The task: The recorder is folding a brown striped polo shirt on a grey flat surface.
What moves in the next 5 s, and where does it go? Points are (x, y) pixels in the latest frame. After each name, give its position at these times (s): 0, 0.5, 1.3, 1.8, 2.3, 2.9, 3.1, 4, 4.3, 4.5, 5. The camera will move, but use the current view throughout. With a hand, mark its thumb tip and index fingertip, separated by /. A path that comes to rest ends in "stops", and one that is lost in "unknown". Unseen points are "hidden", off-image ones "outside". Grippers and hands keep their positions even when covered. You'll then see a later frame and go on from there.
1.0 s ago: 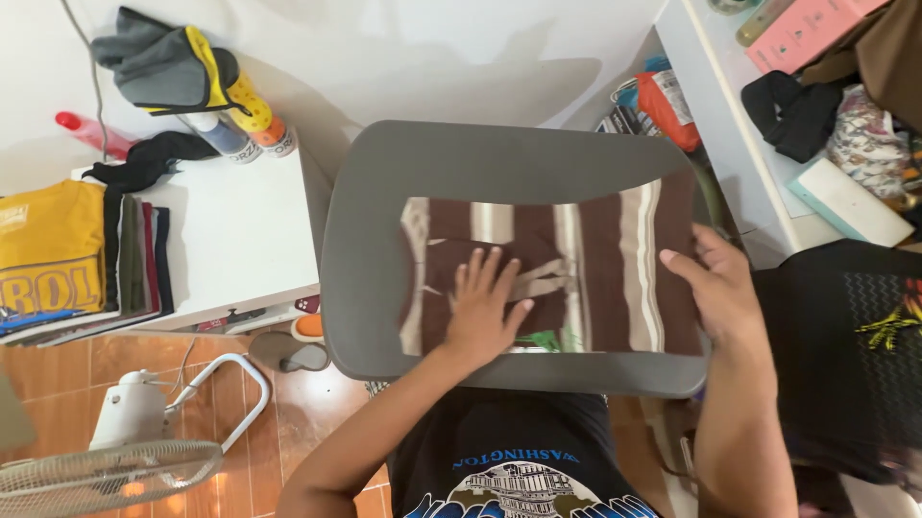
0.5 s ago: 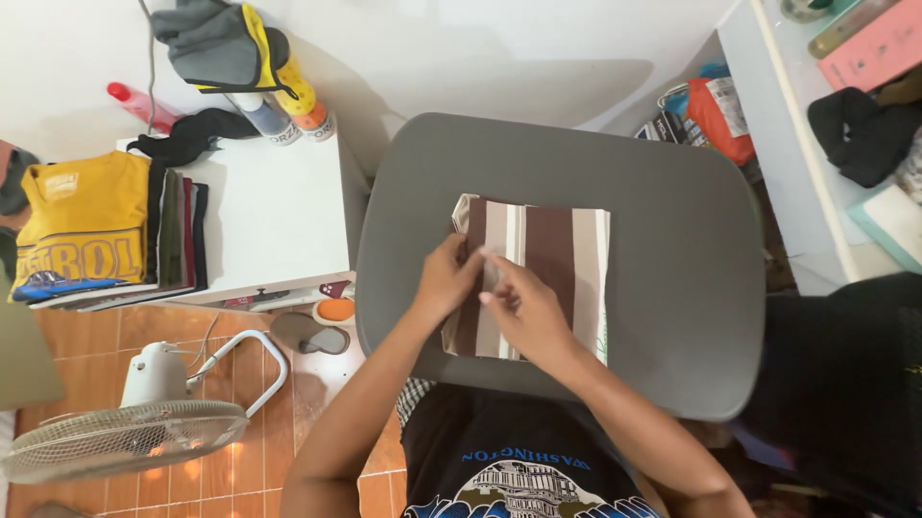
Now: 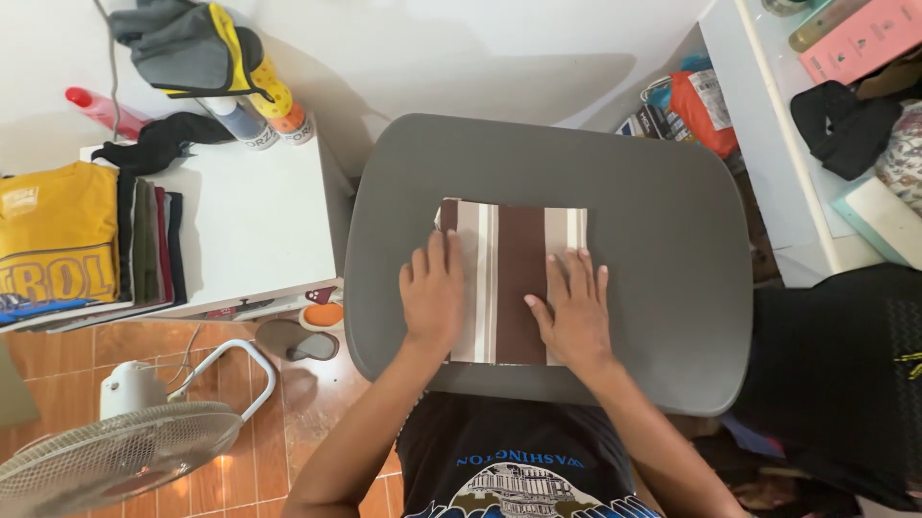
brown striped polo shirt: (511, 282) (511, 286) (511, 286) (511, 286) (511, 286) (511, 286) (511, 286) (557, 236) (547, 288) stops
left hand: (450, 271)/(447, 232) (502, 273)/(489, 224) (507, 296)/(491, 245) (510, 347)/(498, 276) (514, 316)/(500, 254) (499, 254)/(477, 205) (490, 246)/(468, 203) (438, 181)/(500, 170) (466, 256)/(441, 224) (526, 304)/(510, 265) (513, 295)/(486, 244)
right hand: (530, 299)/(553, 258) (512, 271)/(533, 226) (517, 284)/(549, 244) (515, 323)/(549, 271) (517, 300)/(543, 252) (530, 253)/(568, 216) (527, 284)/(572, 242) (593, 268)/(570, 231) (530, 373)/(526, 331) (536, 313)/(537, 284) (549, 288)/(582, 244)

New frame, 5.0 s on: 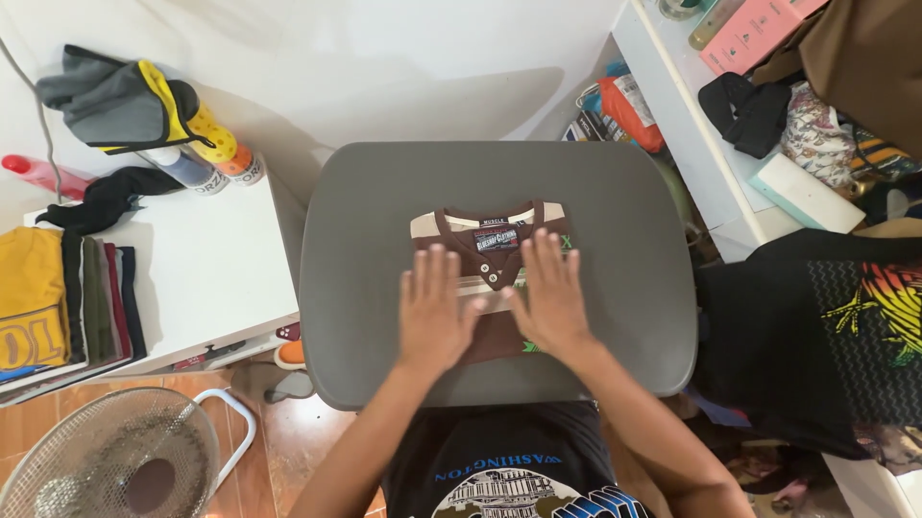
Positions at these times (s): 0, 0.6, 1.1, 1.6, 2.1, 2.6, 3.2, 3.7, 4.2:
brown striped polo shirt: (496, 283) (496, 283) (496, 283) (496, 283) (496, 283) (496, 283) (454, 296) (399, 321) (322, 333)
left hand: (477, 298)/(445, 253) (483, 268)/(462, 226) (560, 239)/(550, 193) (507, 251)/(491, 201) (507, 287)/(476, 237) (492, 330)/(458, 274) (415, 328)/(375, 296) (347, 346)/(339, 333) (279, 349)/(268, 341)
right hand: (513, 287)/(538, 240) (529, 260)/(552, 216) (527, 317)/(552, 271) (529, 317)/(552, 272) (507, 282)/(515, 236) (519, 314)/(545, 261) (506, 289)/(516, 261) (450, 307)/(449, 277) (382, 306)/(371, 282)

